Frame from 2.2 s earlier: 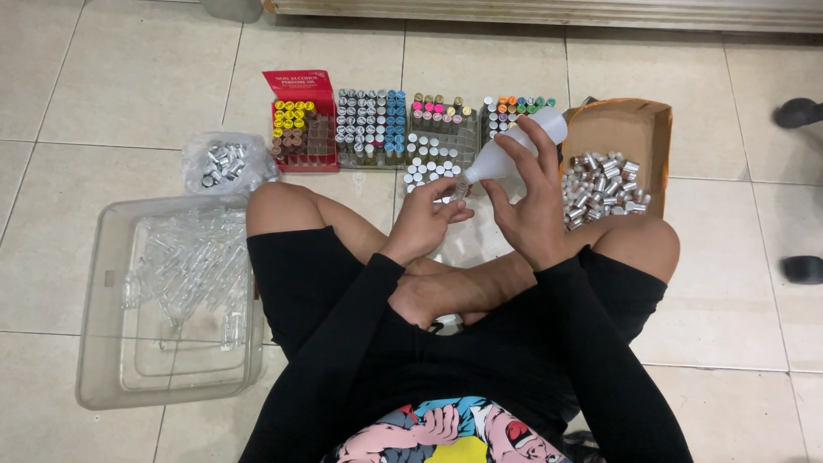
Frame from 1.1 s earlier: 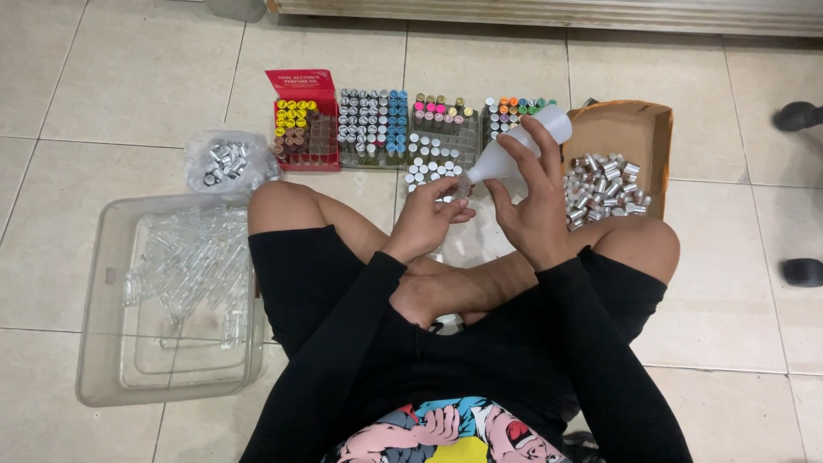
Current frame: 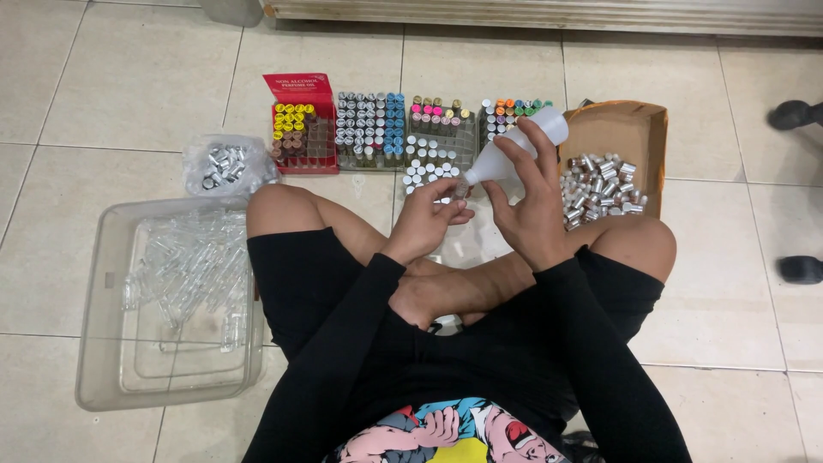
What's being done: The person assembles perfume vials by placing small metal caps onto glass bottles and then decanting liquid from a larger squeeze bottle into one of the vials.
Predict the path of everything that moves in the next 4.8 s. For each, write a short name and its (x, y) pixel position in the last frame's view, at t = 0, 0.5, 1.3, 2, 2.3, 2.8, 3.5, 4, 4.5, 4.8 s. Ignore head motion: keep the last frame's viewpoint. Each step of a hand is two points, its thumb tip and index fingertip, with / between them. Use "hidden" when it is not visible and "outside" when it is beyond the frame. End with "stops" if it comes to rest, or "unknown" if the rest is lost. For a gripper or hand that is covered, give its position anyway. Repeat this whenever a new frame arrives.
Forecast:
translucent white squeeze bottle: (518, 145) (517, 146) (496, 182) (492, 217) (491, 213) (491, 209) (491, 209) (491, 209) hidden hidden
clear glass vial: (458, 193) (458, 193) (449, 196) (419, 222) (417, 223) (418, 225) (420, 225) (421, 226) (438, 217) (443, 202)
small spray pump top: hidden hidden hidden hidden hidden hidden hidden (568, 157) (482, 172) (466, 179)
left hand: (464, 200)/(469, 181) (464, 199)/(466, 179) (453, 204)/(457, 187) (425, 229)/(429, 214) (425, 228)/(430, 214) (427, 230)/(433, 217) (427, 232)/(434, 219) (429, 230)/(433, 217) (445, 224)/(451, 208) (452, 211)/(457, 191)
right hand: (486, 179)/(494, 139) (485, 178)/(493, 139) (492, 182)/(507, 163) (491, 207)/(510, 199) (489, 207)/(512, 200) (585, 181)/(586, 174) (578, 195)/(576, 197) (566, 165)/(570, 148) (481, 182)/(481, 159) (460, 189)/(465, 165)

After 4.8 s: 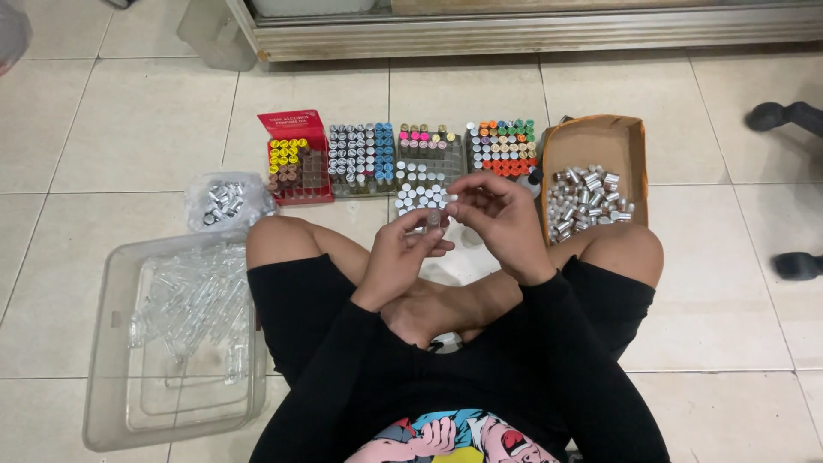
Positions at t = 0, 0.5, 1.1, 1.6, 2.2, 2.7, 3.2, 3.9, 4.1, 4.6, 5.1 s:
clear glass vial: (432, 223) (423, 221) (424, 219) (425, 219) (422, 223) (422, 224) (425, 226) (429, 217) (433, 225) (464, 237) (461, 236)
small spray pump top: (449, 199) (436, 209) (437, 212) (438, 216) (435, 218) (434, 224) (441, 220) (443, 210) (453, 216) (475, 226) (468, 214)
left hand: (441, 230)/(445, 211) (433, 226)/(436, 204) (429, 222)/(440, 210) (412, 220)/(430, 213) (407, 222)/(425, 215) (408, 225)/(424, 222) (428, 226)/(433, 229) (428, 223)/(431, 207) (431, 229)/(434, 206) (392, 244)/(406, 246) (390, 241)/(396, 235)
right hand: (444, 209)/(447, 186) (445, 212)/(434, 198) (449, 205)/(441, 210) (448, 212)/(450, 223) (442, 216)/(447, 231) (440, 220)/(432, 222) (448, 219)/(457, 224) (457, 200)/(447, 223) (438, 221)/(435, 210) (482, 211)/(459, 219) (474, 216)/(455, 223)

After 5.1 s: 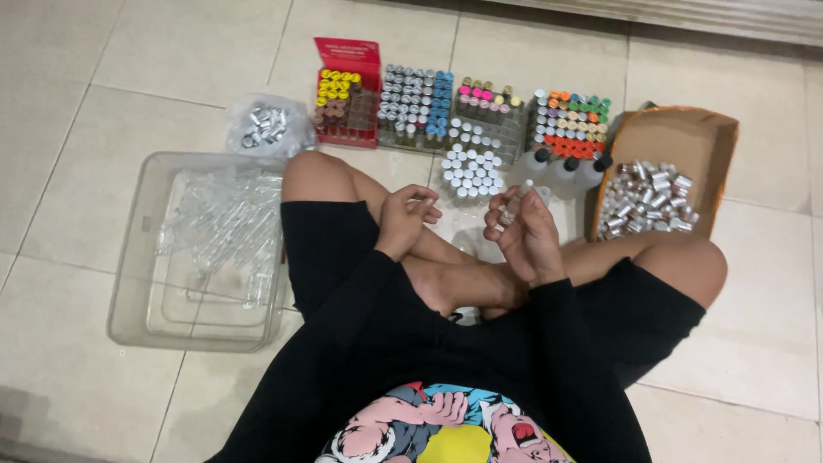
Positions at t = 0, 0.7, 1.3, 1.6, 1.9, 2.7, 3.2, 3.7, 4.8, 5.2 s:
clear glass vial: (511, 210) (481, 215) (470, 221) (480, 224) (478, 204) (535, 193) (513, 190) (522, 193) (504, 186) (497, 189)
small spray pump top: (525, 188) (483, 192) (469, 204) (479, 205) (475, 187) (516, 185) hidden hidden hidden hidden
silver metal cap: hidden hidden hidden (274, 113) (360, 119) (496, 181) (487, 184) (486, 186) (473, 182) (471, 184)
left hand: (431, 201)/(437, 196) (273, 119)/(279, 117) (279, 134)/(277, 127) (285, 112)/(278, 105) (356, 119)/(357, 110) (502, 189)/(503, 167) (497, 193)/(494, 173) (487, 183)/(489, 180) (483, 190)/(479, 171) (481, 192)/(476, 176)
right hand: (531, 191)/(507, 194) (489, 196)/(472, 203) (473, 202)/(463, 214) (479, 201)/(466, 212) (479, 196)/(465, 195) (513, 197)/(524, 170) (521, 185)/(513, 189) (506, 197)/(518, 177) (531, 187)/(531, 158) (517, 185)/(507, 187)

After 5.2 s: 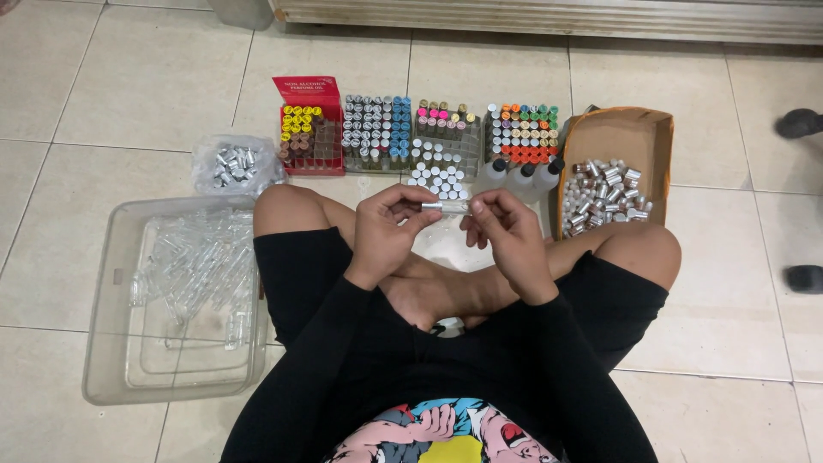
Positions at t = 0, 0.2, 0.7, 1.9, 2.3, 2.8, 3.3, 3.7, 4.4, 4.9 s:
clear glass vial: (457, 207) (456, 209) (449, 235) (451, 221) (570, 148) (509, 177) (471, 194) (452, 214) (452, 208) (448, 218)
silver metal cap: (432, 206) (434, 209) (436, 227) (473, 213) (613, 142) (535, 158) (493, 176) (472, 206) (474, 190) (471, 207)
left hand: (443, 212)/(436, 198) (443, 215)/(436, 206) (454, 238)/(448, 198) (393, 174)/(415, 150) (365, 159)/(385, 132) (365, 171)/(385, 147) (380, 169)/(397, 140) (419, 167)/(430, 134) (404, 168)/(418, 135) (420, 175)/(415, 140)
right hand: (475, 202)/(467, 204) (472, 205)/(467, 202) (447, 258)/(439, 202) (450, 221)/(485, 191) (570, 146)/(631, 112) (501, 183)/(529, 126) (461, 202)/(479, 150) (445, 210)/(475, 177) (450, 203)/(466, 165) (446, 215)/(471, 186)

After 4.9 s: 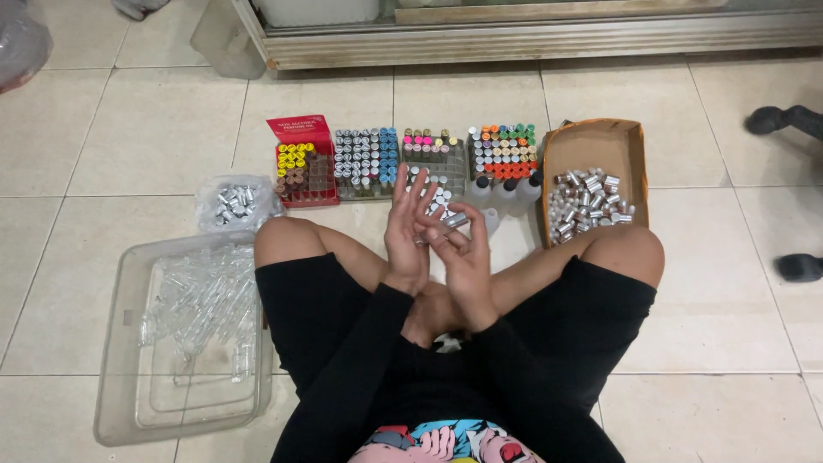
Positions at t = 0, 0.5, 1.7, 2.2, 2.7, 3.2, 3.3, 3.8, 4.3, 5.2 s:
clear glass vial: (435, 231) (442, 229) (439, 225) (444, 220) (438, 228) (435, 229) (452, 220) (444, 225) (437, 232) (516, 200)
silver metal cap: (455, 220) (463, 224) (457, 211) (464, 209) (457, 216) (454, 218) (471, 206) (462, 211) (455, 221) (548, 198)
left hand: (405, 194)/(400, 164) (423, 191)/(426, 157) (391, 201)/(389, 172) (402, 195)/(394, 166) (405, 197)/(399, 166) (398, 198)/(395, 169) (387, 209)/(389, 181) (398, 200)/(399, 171) (405, 198)/(404, 169) (364, 203)/(373, 178)
right hand: (433, 229)/(453, 201) (451, 218)/(455, 209) (432, 226)/(453, 187) (436, 223)/(463, 187) (429, 230)/(458, 188) (423, 233)/(454, 193) (443, 226)/(466, 181) (433, 228)/(463, 185) (423, 236)/(452, 197) (523, 196)/(550, 174)

